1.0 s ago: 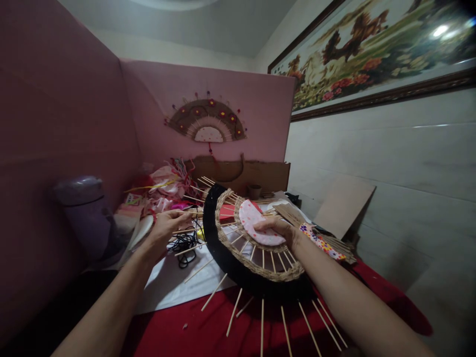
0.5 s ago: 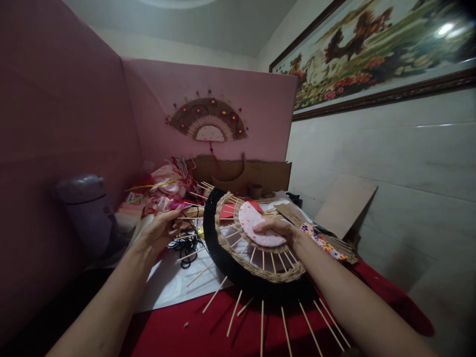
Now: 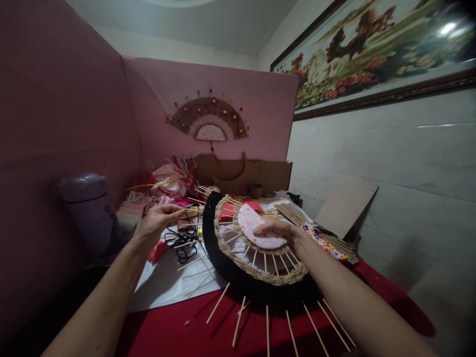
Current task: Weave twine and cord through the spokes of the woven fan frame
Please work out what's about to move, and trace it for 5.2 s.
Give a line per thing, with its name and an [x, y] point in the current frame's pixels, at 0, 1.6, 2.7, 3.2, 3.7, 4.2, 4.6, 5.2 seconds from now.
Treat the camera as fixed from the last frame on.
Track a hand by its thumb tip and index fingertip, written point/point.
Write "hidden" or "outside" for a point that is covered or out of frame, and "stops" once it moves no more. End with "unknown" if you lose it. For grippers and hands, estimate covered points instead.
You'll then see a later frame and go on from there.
woven fan frame with black band and bare spokes: [245, 242] hidden [264, 204] [263, 194] stops
black cord: [184, 241] [185, 245] [194, 246] [193, 245] [218, 246] stops
left hand: [187, 211]/[185, 213] [198, 222]/[190, 228] [240, 261]/[239, 272] [238, 253]/[234, 260] [226, 239]/[227, 244] [222, 237]/[222, 244] stops

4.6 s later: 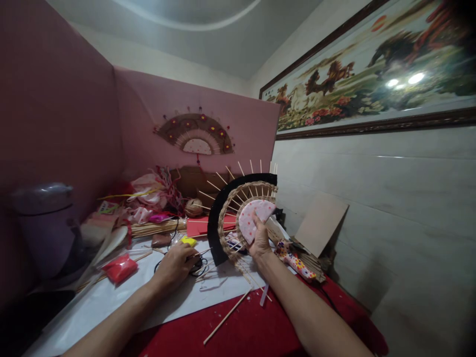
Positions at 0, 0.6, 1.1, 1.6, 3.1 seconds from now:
left hand: [199, 255]/[196, 265] [201, 254]/[195, 266] [200, 255]/[195, 268] [200, 255]/[194, 268] [203, 254]/[205, 257]

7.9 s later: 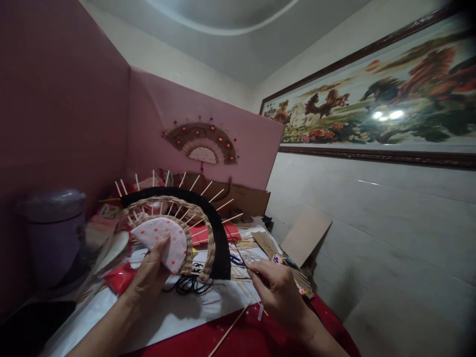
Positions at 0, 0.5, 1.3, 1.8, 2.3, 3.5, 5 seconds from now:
right hand: [252, 271]/[245, 271] [258, 274]/[251, 274] [248, 282]/[242, 283] [257, 287]/[251, 288] [242, 306]/[231, 304] [262, 280]/[259, 279] [251, 284]/[246, 287]

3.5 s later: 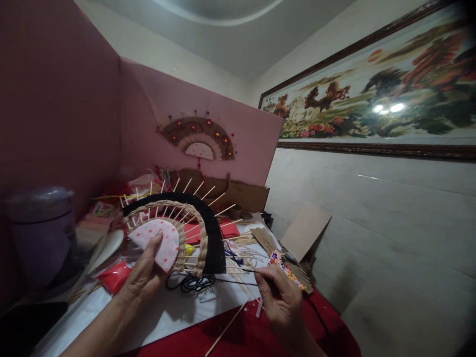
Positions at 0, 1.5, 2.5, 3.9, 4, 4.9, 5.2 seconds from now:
woven fan frame with black band and bare spokes: [175, 228] [176, 226] [177, 227] [185, 228] stops
black cord: [193, 283] [195, 284] [196, 284] [200, 283] [200, 282] [200, 283] [204, 282]
left hand: [166, 236]/[168, 230] [169, 236]/[170, 231] [168, 236]/[170, 230] [186, 252]/[186, 238] stops
right hand: [259, 277]/[256, 277] [247, 282]/[242, 285] [258, 268]/[252, 272] [236, 270]/[238, 268] [237, 270]/[238, 270] [243, 252]/[245, 260] [260, 252]/[259, 256]

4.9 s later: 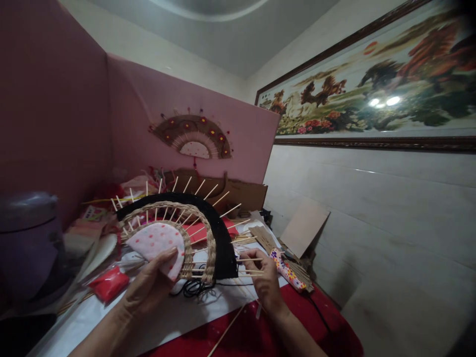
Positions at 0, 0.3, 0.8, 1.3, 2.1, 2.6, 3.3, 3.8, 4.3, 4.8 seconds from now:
left hand: [178, 251]/[180, 238] [179, 254]/[180, 239] [181, 255]/[182, 246] [183, 256]/[184, 248] [180, 255]/[181, 242] [181, 255]/[185, 241] [181, 255]/[184, 241] [182, 254]/[185, 241] [181, 255]/[182, 238] [196, 257]/[205, 247]
right hand: [241, 253]/[243, 261] [258, 253]/[257, 257] [260, 245]/[259, 251] [259, 244]/[257, 248] [233, 278]/[223, 278] [238, 290]/[234, 308] [233, 288]/[230, 302] [229, 287]/[224, 297] [231, 277]/[233, 309] [224, 284]/[223, 324]

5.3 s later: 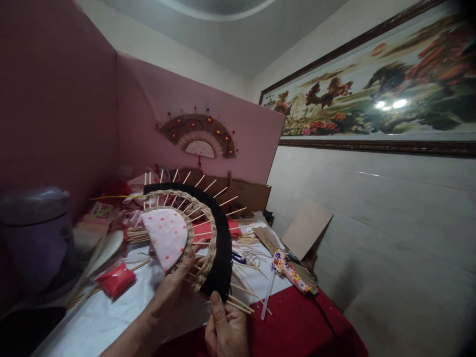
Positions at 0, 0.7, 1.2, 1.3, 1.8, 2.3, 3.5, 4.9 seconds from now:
woven fan frame with black band and bare spokes: [187, 226] [185, 226] [189, 226] [190, 227] [190, 227] [198, 230] [206, 244] [213, 246]
black cord: [215, 282] [227, 276] [234, 278] [234, 277] [236, 274] [235, 281] [245, 277] [255, 258]
left hand: [204, 254]/[205, 238] [198, 251]/[206, 244] [200, 252]/[208, 248] [201, 252]/[209, 249] [200, 251]/[206, 250] [205, 254]/[209, 248] [207, 261]/[214, 257] [212, 268]/[221, 264]
right hand: [215, 290]/[214, 339] [236, 302]/[223, 302] [251, 260]/[244, 259] [254, 257]/[248, 256] [259, 250]/[253, 249] [246, 252]/[248, 264] [244, 245]/[243, 258] [270, 234]/[266, 235]

